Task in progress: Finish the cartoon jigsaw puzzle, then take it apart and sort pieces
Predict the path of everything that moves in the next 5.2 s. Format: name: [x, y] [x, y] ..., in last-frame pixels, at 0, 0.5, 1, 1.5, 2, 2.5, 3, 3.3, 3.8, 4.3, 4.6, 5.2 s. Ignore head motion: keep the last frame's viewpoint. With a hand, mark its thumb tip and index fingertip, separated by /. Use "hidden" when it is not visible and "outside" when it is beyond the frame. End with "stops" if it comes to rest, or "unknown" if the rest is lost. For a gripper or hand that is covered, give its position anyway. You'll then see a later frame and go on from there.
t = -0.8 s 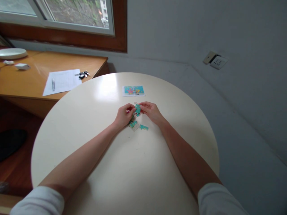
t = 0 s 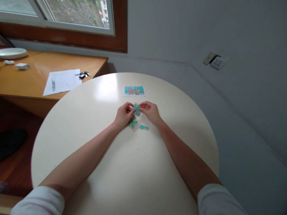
left hand: [137, 109]/[134, 108] [136, 109]/[135, 108] [136, 109]/[136, 110] [135, 107]/[132, 111] [134, 107]/[132, 111] [134, 107]/[132, 111] [134, 106]/[133, 109] [133, 106]/[133, 109] [135, 108]/[136, 109] [136, 111]/[135, 109] [138, 113]/[135, 111] [128, 105]/[129, 104]
right hand: [137, 108]/[139, 106] [138, 106]/[140, 106] [138, 107]/[140, 107] [136, 109]/[139, 109] [136, 108]/[138, 108] [138, 108]/[136, 109] [138, 107]/[137, 108] [135, 110]/[136, 112] [137, 106]/[138, 107] [138, 106]/[139, 109] [140, 105]/[141, 108] [131, 121]/[129, 110]

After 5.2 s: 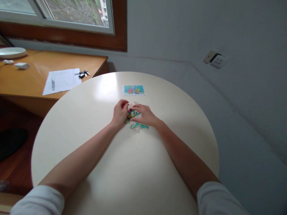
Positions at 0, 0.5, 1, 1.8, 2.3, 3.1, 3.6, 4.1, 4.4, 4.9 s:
left hand: [127, 104]/[129, 103] [127, 104]/[129, 103] [127, 104]/[129, 103] [126, 103]/[128, 103] [128, 104]/[129, 104] [134, 103]/[131, 107] [135, 105]/[133, 105] [134, 105]/[132, 106] stops
right hand: [131, 120]/[129, 109] [137, 108]/[136, 104] [141, 105]/[140, 96] [130, 120]/[127, 110] [135, 109]/[132, 106] [137, 105]/[135, 102] [136, 106]/[137, 107] [137, 105]/[138, 106] [137, 105]/[137, 104] [137, 106]/[135, 102]

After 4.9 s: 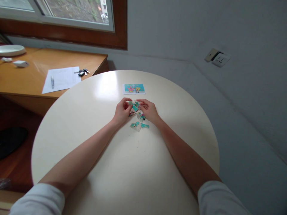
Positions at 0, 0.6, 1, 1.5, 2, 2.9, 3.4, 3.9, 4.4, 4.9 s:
left hand: [133, 105]/[133, 102] [133, 105]/[135, 106] [135, 105]/[134, 107] [134, 105]/[135, 104] [133, 105]/[132, 100] [136, 105]/[136, 105] [137, 108]/[137, 103] [130, 105]/[132, 105] [136, 131]/[133, 123] [133, 119]/[131, 123]
right hand: [137, 105]/[135, 101] [136, 106]/[136, 102] [137, 106]/[136, 102] [139, 104]/[138, 107] [134, 107]/[136, 111] [135, 106]/[135, 105] [136, 104]/[139, 109] [141, 103]/[143, 109] [137, 129]/[135, 122] [136, 122]/[133, 118]

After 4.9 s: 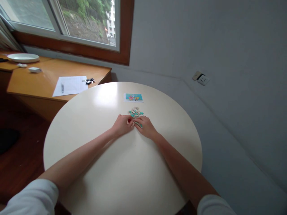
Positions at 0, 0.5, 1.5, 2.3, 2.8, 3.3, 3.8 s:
left hand: [132, 121]/[131, 125] [132, 118]/[128, 123] [134, 121]/[134, 122] [129, 119]/[131, 117] [131, 123]/[133, 122] [128, 121]/[132, 117] [131, 124]/[135, 123]
right hand: [135, 125]/[133, 122] [140, 116]/[137, 113] [135, 123]/[130, 112] [135, 123]/[136, 113] [135, 124]/[132, 123] [134, 125]/[135, 114] [134, 125]/[133, 124]

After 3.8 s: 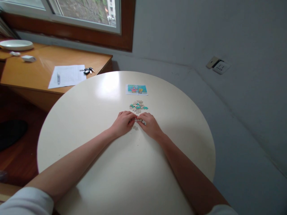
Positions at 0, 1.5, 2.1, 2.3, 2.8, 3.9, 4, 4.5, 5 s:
left hand: [133, 120]/[138, 120] [130, 115]/[135, 115] [136, 121]/[137, 117] [135, 121]/[136, 121] [133, 119]/[136, 120] [137, 122]/[134, 123] [138, 123]/[134, 125] [138, 123]/[134, 125] [136, 121]/[135, 123]
right hand: [137, 121]/[135, 120] [142, 116]/[139, 114] [139, 122]/[138, 121] [138, 121]/[137, 121] [140, 120]/[139, 120] [137, 122]/[137, 122] [137, 123]/[137, 122] [138, 122]/[137, 121] [140, 120]/[136, 117]

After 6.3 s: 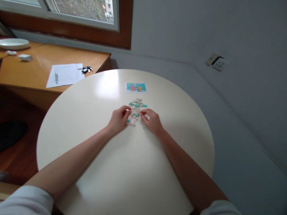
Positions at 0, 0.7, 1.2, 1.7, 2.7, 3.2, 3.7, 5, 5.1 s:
left hand: [131, 111]/[132, 111] [129, 111]/[131, 112] [128, 113]/[131, 114] [128, 113]/[131, 114] [128, 113]/[131, 114] [129, 113]/[131, 114] [128, 112]/[131, 113] [136, 117]/[136, 116] [136, 116]/[135, 117]
right hand: [142, 115]/[139, 114] [145, 122]/[144, 118] [146, 114]/[144, 113] [145, 113]/[144, 109] [144, 120]/[143, 117] [144, 115]/[143, 113] [140, 127]/[140, 110] [140, 116]/[139, 118] [140, 117]/[138, 118]

